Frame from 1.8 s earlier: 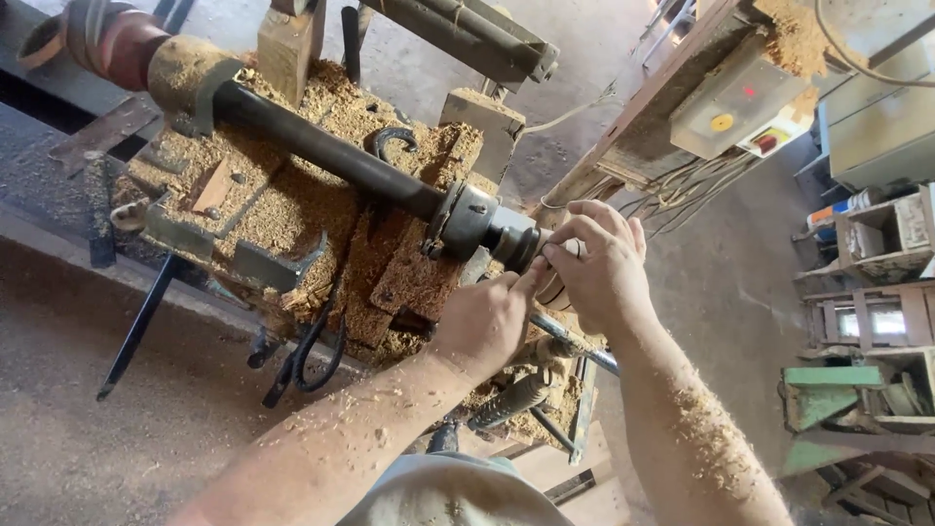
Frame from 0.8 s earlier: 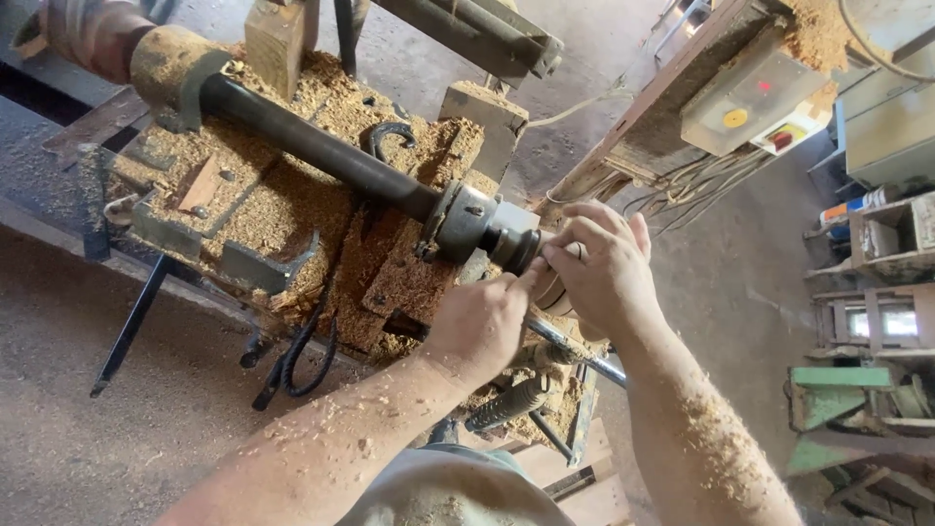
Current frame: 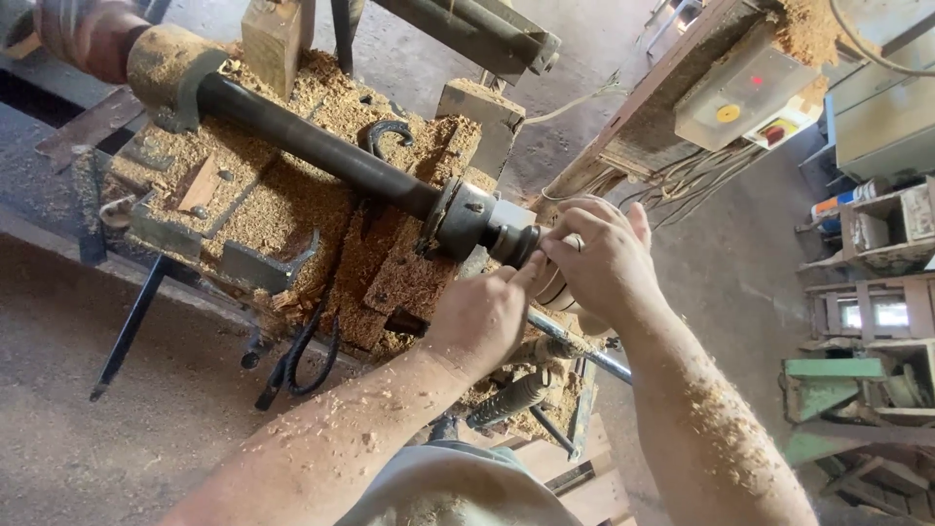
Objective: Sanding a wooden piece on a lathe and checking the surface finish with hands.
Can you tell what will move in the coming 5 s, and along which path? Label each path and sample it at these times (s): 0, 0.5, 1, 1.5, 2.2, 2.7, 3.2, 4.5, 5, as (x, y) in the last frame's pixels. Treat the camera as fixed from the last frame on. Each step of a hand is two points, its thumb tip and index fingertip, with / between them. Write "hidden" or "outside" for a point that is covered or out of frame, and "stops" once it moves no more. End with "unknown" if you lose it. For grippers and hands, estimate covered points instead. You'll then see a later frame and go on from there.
folded grey sandpaper strip: hidden hidden (579, 317) (579, 294) (589, 280) (600, 284) (590, 277) (615, 293) (585, 276)
left hand: (527, 285)/(527, 276) (526, 292)/(528, 287) (563, 352)/(575, 312) (579, 333)/(579, 284) (580, 319)/(587, 278) (569, 323)/(599, 284) (564, 314)/(587, 271) (579, 327)/(617, 294) (563, 306)/(584, 271)
right hand: (545, 245)/(549, 242) (544, 256)/(553, 249) (555, 390)/(577, 324) (568, 367)/(582, 308) (579, 367)/(587, 302) (585, 369)/(595, 306) (582, 352)/(588, 294) (583, 370)/(619, 295) (575, 356)/(594, 274)

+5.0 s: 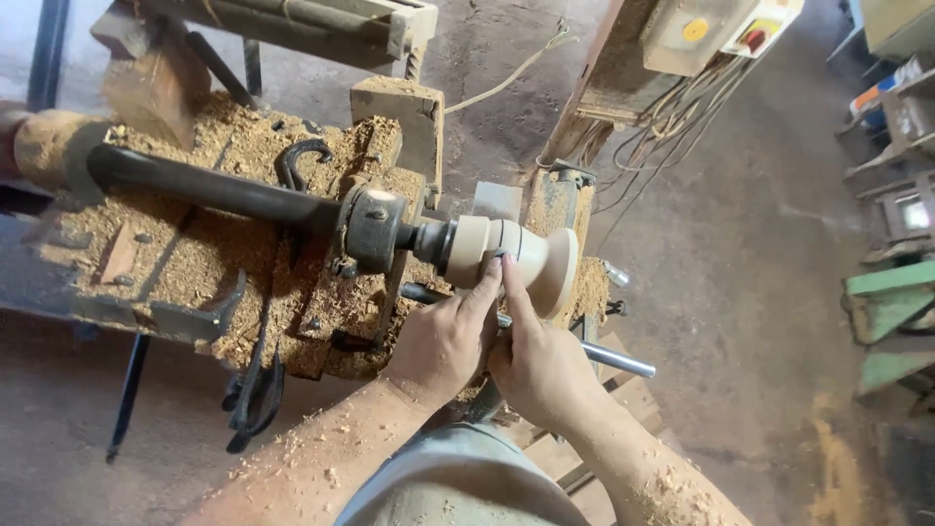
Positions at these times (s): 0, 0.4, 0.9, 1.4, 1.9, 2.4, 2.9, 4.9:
folded grey sandpaper strip: (498, 260) (495, 263) (461, 291) (474, 321) (484, 281) (492, 264) hidden (573, 489)
left hand: (485, 297)/(496, 256) (481, 297)/(495, 263) (447, 338)/(427, 282) (467, 338)/(475, 301) (483, 278)/(469, 296) (486, 262)/(478, 285) (489, 258)/(485, 280) (558, 461)/(569, 461)
right hand: (500, 348)/(506, 257) (490, 344)/(512, 257) (458, 382)/(464, 304) (470, 388)/(480, 325) (469, 391)/(481, 305) (479, 380)/(478, 301) (478, 383)/(478, 299) (584, 517)/(554, 463)

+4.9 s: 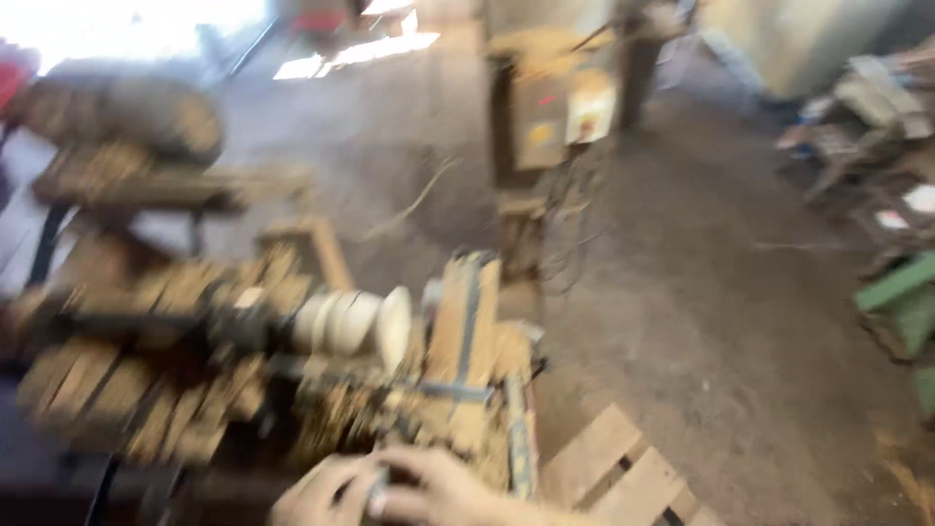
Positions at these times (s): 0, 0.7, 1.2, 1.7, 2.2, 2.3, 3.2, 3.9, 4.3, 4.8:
folded grey sandpaper strip: (377, 489) (330, 497) (265, 393) (291, 360) (288, 355) (292, 355) (298, 329) (295, 304) (339, 317) (321, 310)
left hand: (366, 467)/(377, 467) outside/(322, 481) (243, 427)/(265, 383) (286, 373)/(293, 344) (292, 359)/(293, 341) (297, 370)/(297, 343) (295, 365)/(304, 339) (304, 357)/(309, 327) (369, 357)/(375, 336) (342, 361)/(335, 319)
right hand: (371, 506)/(362, 470) (346, 462)/(349, 445) (296, 381)/(264, 370) (301, 343)/(279, 337) (292, 338)/(289, 327) (294, 337)/(287, 328) (305, 325)/(288, 317) (308, 321)/(294, 311) (326, 324)/(309, 316) (314, 319)/(299, 309)

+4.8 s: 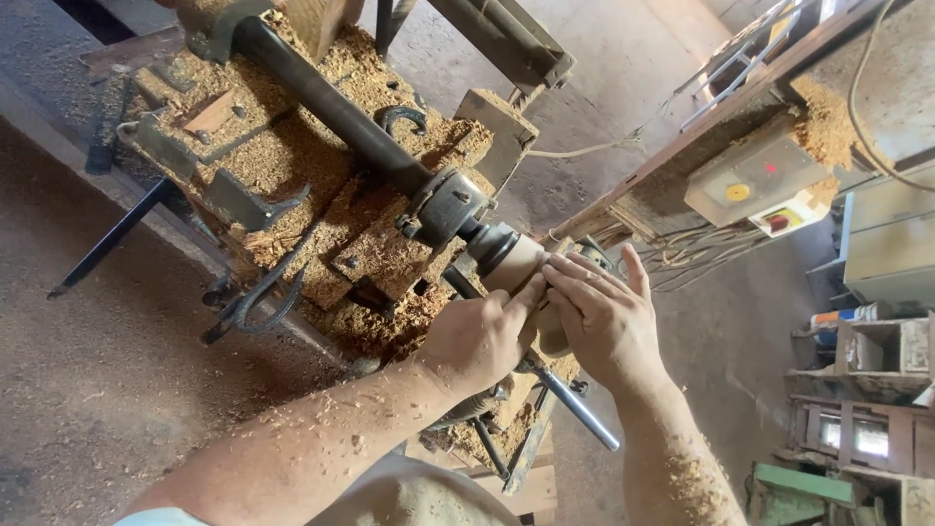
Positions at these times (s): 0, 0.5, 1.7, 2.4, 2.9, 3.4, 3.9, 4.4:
folded grey sandpaper strip: (548, 278) (544, 290) (545, 285) (524, 307) (589, 361) (564, 274) (540, 275) hidden
left hand: (518, 334)/(538, 286) (535, 313)/(535, 279) (518, 316)/(526, 271) (518, 341)/(537, 295) (541, 424)/(556, 361) (465, 415)/(488, 401) (472, 367)/(493, 333) (508, 329)/(522, 289)
right hand: (550, 293)/(545, 272) (547, 286)/(546, 268) (543, 299)/(544, 269) (533, 332)/(539, 295) (625, 356)/(642, 333) (553, 273)/(553, 261) (540, 287)/(539, 280) (526, 289)/(527, 270)

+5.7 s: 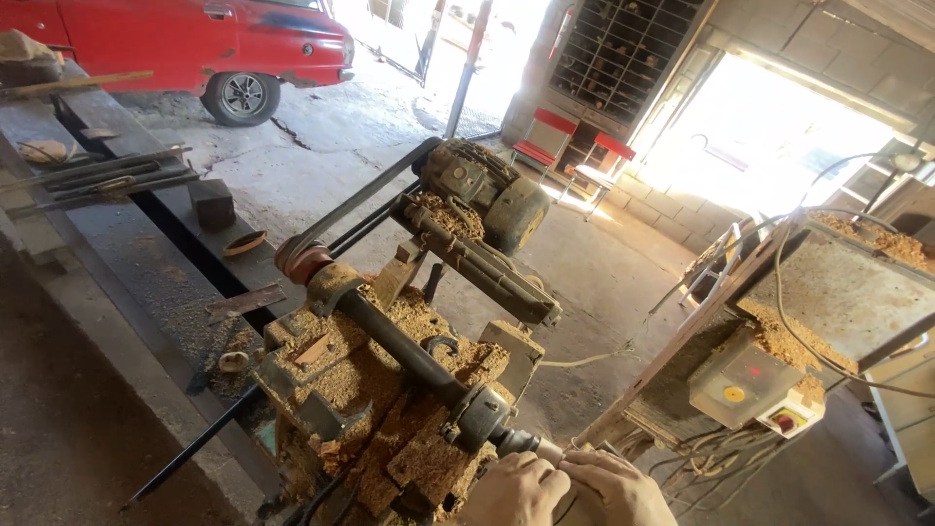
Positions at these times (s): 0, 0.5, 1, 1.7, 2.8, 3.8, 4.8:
folded grey sandpaper strip: hidden (550, 508) (550, 509) (578, 461) (604, 482) (613, 506) outside
left hand: (556, 519)/(547, 501) (555, 505)/(556, 485) outside (573, 473)/(556, 488) (595, 498)/(591, 481) (597, 525)/(619, 500) outside

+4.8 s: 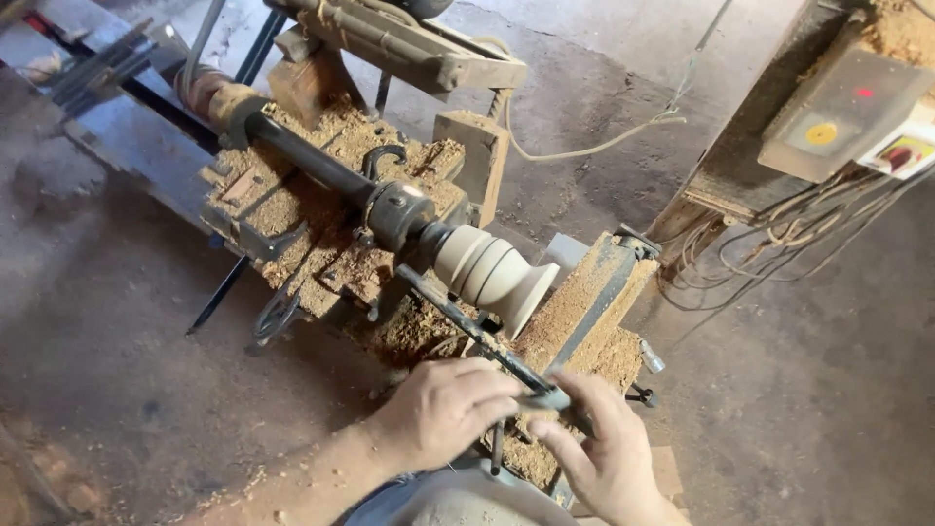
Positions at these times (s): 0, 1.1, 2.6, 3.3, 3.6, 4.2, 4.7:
folded grey sandpaper strip: (544, 400) (488, 255) (506, 269) (512, 270) (512, 269) (492, 256) (523, 267)
left hand: (517, 401)/(517, 399) (466, 291)/(480, 281) (473, 315)/(497, 290) (486, 310)/(503, 287) (485, 305)/(506, 292) (460, 305)/(484, 279) (491, 309)/(512, 290)
right hand: (532, 428)/(553, 378) (473, 258)/(496, 242) (510, 271)/(523, 262) (506, 272)/(522, 264) (507, 274)/(521, 265) (484, 259)/(500, 248) (511, 269)/(530, 262)

